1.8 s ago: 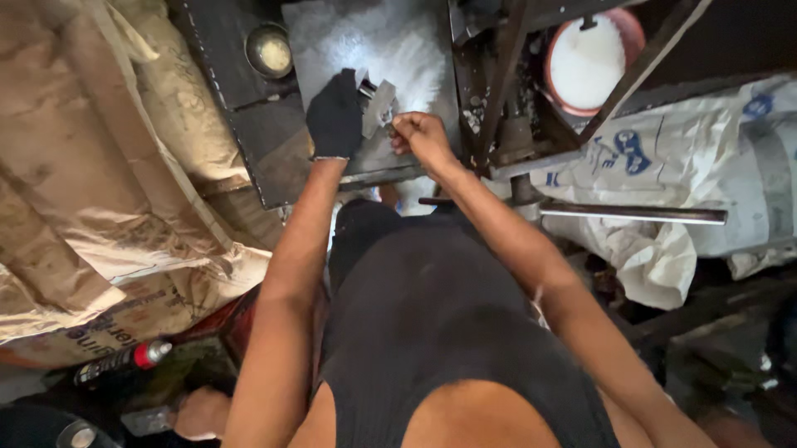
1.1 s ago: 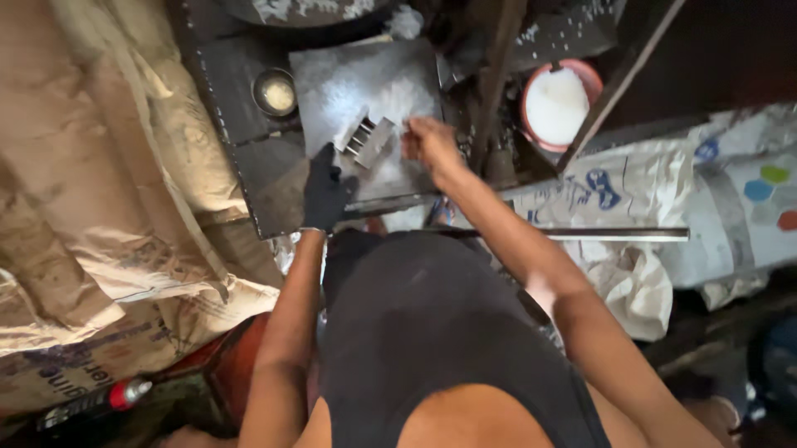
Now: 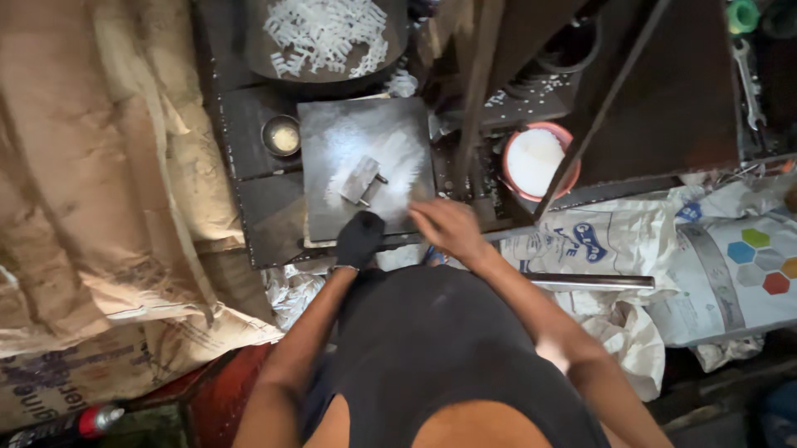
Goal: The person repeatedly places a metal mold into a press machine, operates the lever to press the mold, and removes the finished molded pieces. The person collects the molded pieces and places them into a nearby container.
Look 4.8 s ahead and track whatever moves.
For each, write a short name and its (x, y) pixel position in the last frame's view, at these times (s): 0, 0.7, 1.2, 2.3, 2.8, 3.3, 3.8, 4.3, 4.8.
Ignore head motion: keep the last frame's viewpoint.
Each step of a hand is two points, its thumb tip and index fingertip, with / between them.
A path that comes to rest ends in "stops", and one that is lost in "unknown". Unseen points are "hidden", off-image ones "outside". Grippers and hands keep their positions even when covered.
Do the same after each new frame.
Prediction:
metal mold block with pins: (361, 180) (361, 180) (361, 180) (432, 126) (456, 110) hidden hidden hidden hidden
flat metal mold plate: hidden hidden (393, 199) (442, 132) (464, 118) hidden hidden hidden hidden
left hand: (383, 220)/(376, 220) (444, 153)/(436, 138) (363, 223)/(348, 210) (433, 155)/(423, 119) (455, 134)/(441, 117) (460, 133)/(454, 111) (386, 200)/(390, 198) (420, 283)/(420, 279) (414, 305)/(406, 299)
right hand: (417, 218)/(418, 211) (495, 200)/(499, 201) (393, 202)/(417, 167) (510, 193)/(513, 195) (505, 192)/(506, 195) (504, 191)/(507, 194) (539, 268)/(546, 258) (584, 283)/(560, 268) (682, 252)/(650, 259)

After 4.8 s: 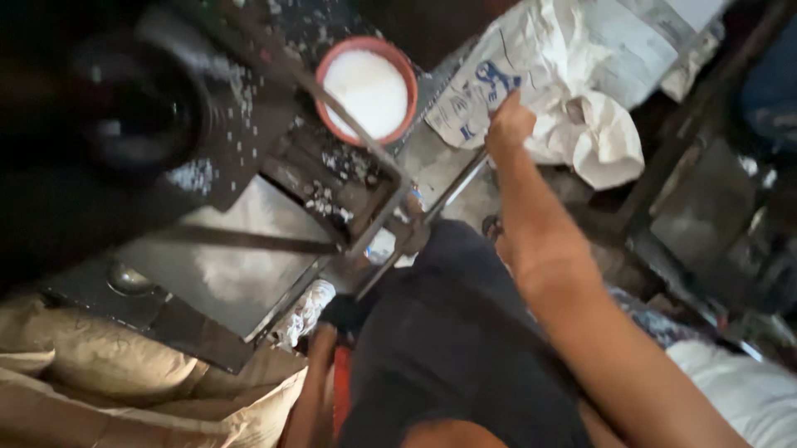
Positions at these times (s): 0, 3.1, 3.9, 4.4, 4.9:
steel T-bar clamp handle: (415, 233) (410, 256) (407, 246) (416, 230) (421, 226)
left hand: (357, 325)/(350, 322) (299, 229)/(308, 224) (372, 326)/(356, 332) (362, 324)/(354, 322) (359, 294)/(353, 295)

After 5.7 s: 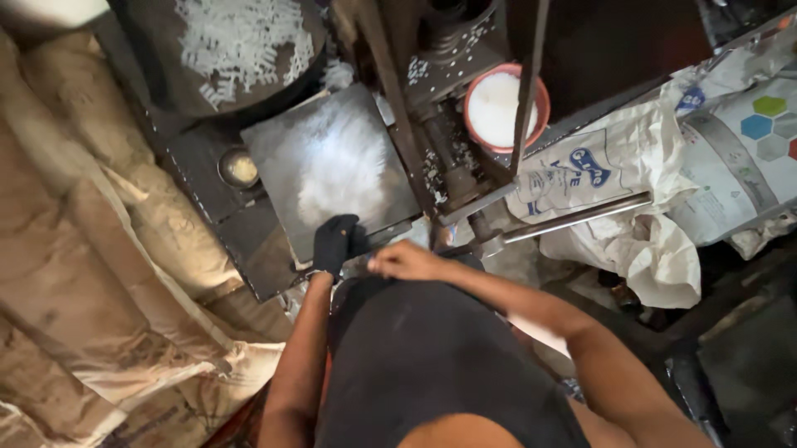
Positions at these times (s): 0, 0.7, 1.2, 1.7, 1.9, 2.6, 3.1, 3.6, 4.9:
metal mold block with pins: hidden hidden (361, 147) (335, 189) (328, 187) (322, 182) (320, 175) (324, 181) hidden
flat metal mold plate: hidden hidden hidden (349, 197) (341, 194) (334, 190) (333, 183) (341, 192) hidden
left hand: (351, 220)/(354, 219) (399, 124)/(382, 113) (372, 158)/(345, 140) (345, 203)/(312, 189) (339, 202)/(306, 186) (330, 201)/(300, 178) (326, 194)/(299, 181) (308, 224)/(310, 218) (391, 121)/(383, 110)
right hand: (379, 260)/(382, 262) (459, 92)/(453, 96) (445, 95)/(441, 90) (434, 97)/(438, 89) (443, 103)/(447, 87) (446, 95)/(444, 89) (485, 92)/(492, 82) (326, 212)/(350, 158) (463, 166)/(467, 162)

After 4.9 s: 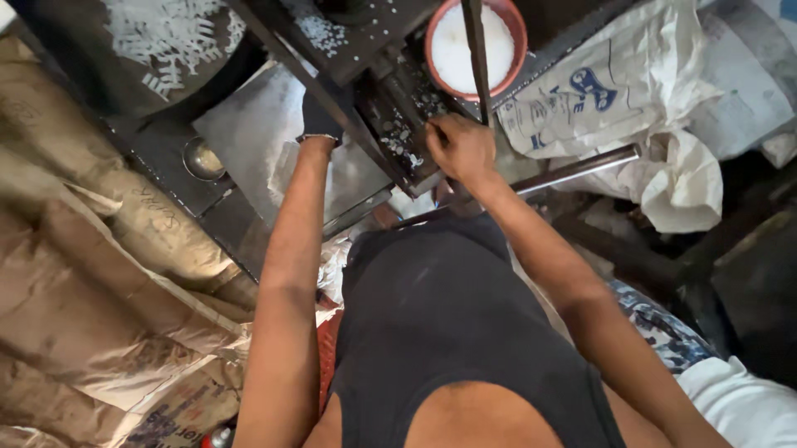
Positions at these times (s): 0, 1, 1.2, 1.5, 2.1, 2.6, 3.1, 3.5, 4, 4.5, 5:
metal mold block with pins: hidden (298, 174) (301, 164) (328, 169) (348, 161) (315, 173) (282, 167) (287, 164) (288, 165) (274, 180) (267, 169)
small white molded piece: hidden hidden hidden hidden hidden hidden (299, 169) (317, 170) (317, 136) hidden hidden
left hand: (351, 84)/(342, 71) (333, 188)/(275, 153) (329, 176)/(289, 150) (306, 148)/(322, 139) (370, 176)/(330, 126) (327, 198)/(289, 142) (248, 153)/(255, 149) (250, 152)/(257, 145) (289, 200)/(258, 180) (297, 185)/(255, 180) (329, 191)/(324, 186)
right hand: (429, 128)/(433, 122) (442, 24)/(454, 12) (444, 86)/(449, 69) (434, 115)/(437, 113) (432, 124)/(437, 123) (408, 157)/(409, 150) (299, 169)/(307, 175) (332, 172)/(332, 176) (318, 128)/(316, 131) (282, 156)/(258, 151) (335, 189)/(335, 185)

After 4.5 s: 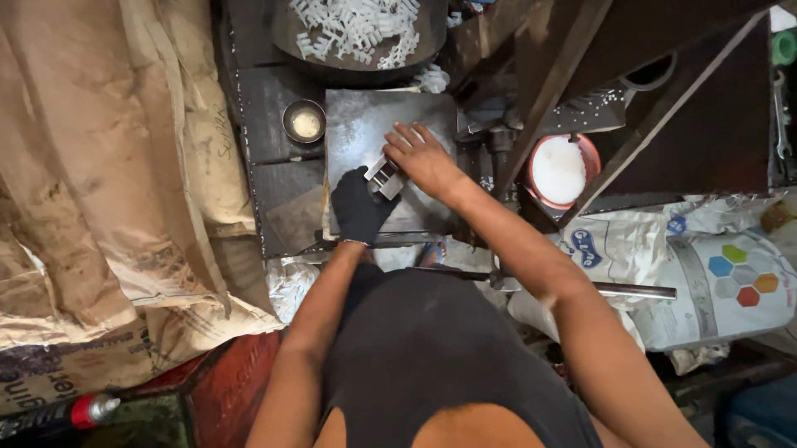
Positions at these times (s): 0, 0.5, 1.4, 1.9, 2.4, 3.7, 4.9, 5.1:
metal mold block with pins: (385, 178) (394, 168) (394, 168) (394, 162) (424, 154) (497, 115) hidden hidden
flat metal mold plate: hidden hidden (427, 177) (409, 178) (431, 164) (500, 126) hidden hidden
left hand: (397, 194)/(367, 167) (412, 213)/(406, 206) (425, 196)/(416, 179) (386, 174)/(374, 155) (424, 181)/(411, 142) (502, 136)/(482, 111) (423, 241)/(427, 232) (422, 280)/(426, 273)
right hand: (405, 164)/(389, 148) (455, 221)/(457, 217) (483, 221)/(478, 215) (400, 185)/(422, 164) (515, 214)/(514, 208) (538, 210)/(540, 207) (507, 267)/(499, 272) (558, 288)/(540, 280)

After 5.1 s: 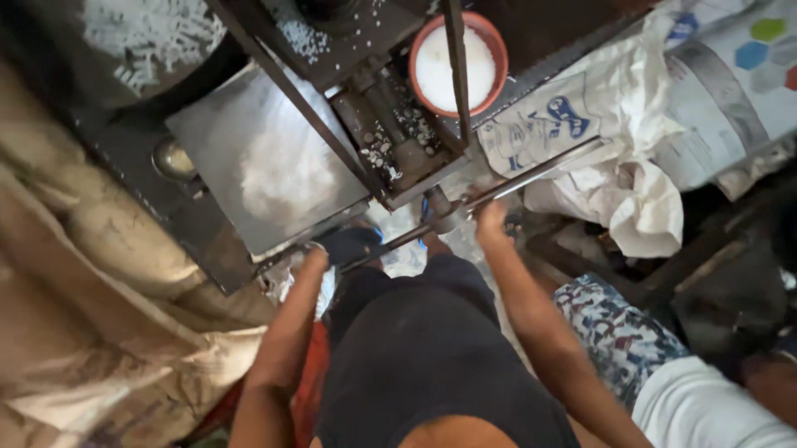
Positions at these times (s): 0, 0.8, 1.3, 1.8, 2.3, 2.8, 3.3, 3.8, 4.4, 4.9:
steel T-bar clamp handle: (446, 217) (455, 211) (460, 207) stops
left hand: (365, 247)/(369, 238) (378, 270)/(372, 268) (392, 139)/(388, 131) (391, 134)/(400, 137) (383, 146)/(395, 147) (384, 145)/(396, 144) (383, 139)/(393, 140) (379, 137)/(385, 138) (385, 138)/(390, 135) (384, 133)/(394, 135)
right hand: (502, 183)/(485, 183) (616, 103)/(580, 130) (703, 29)/(674, 43) outside outside outside unknown

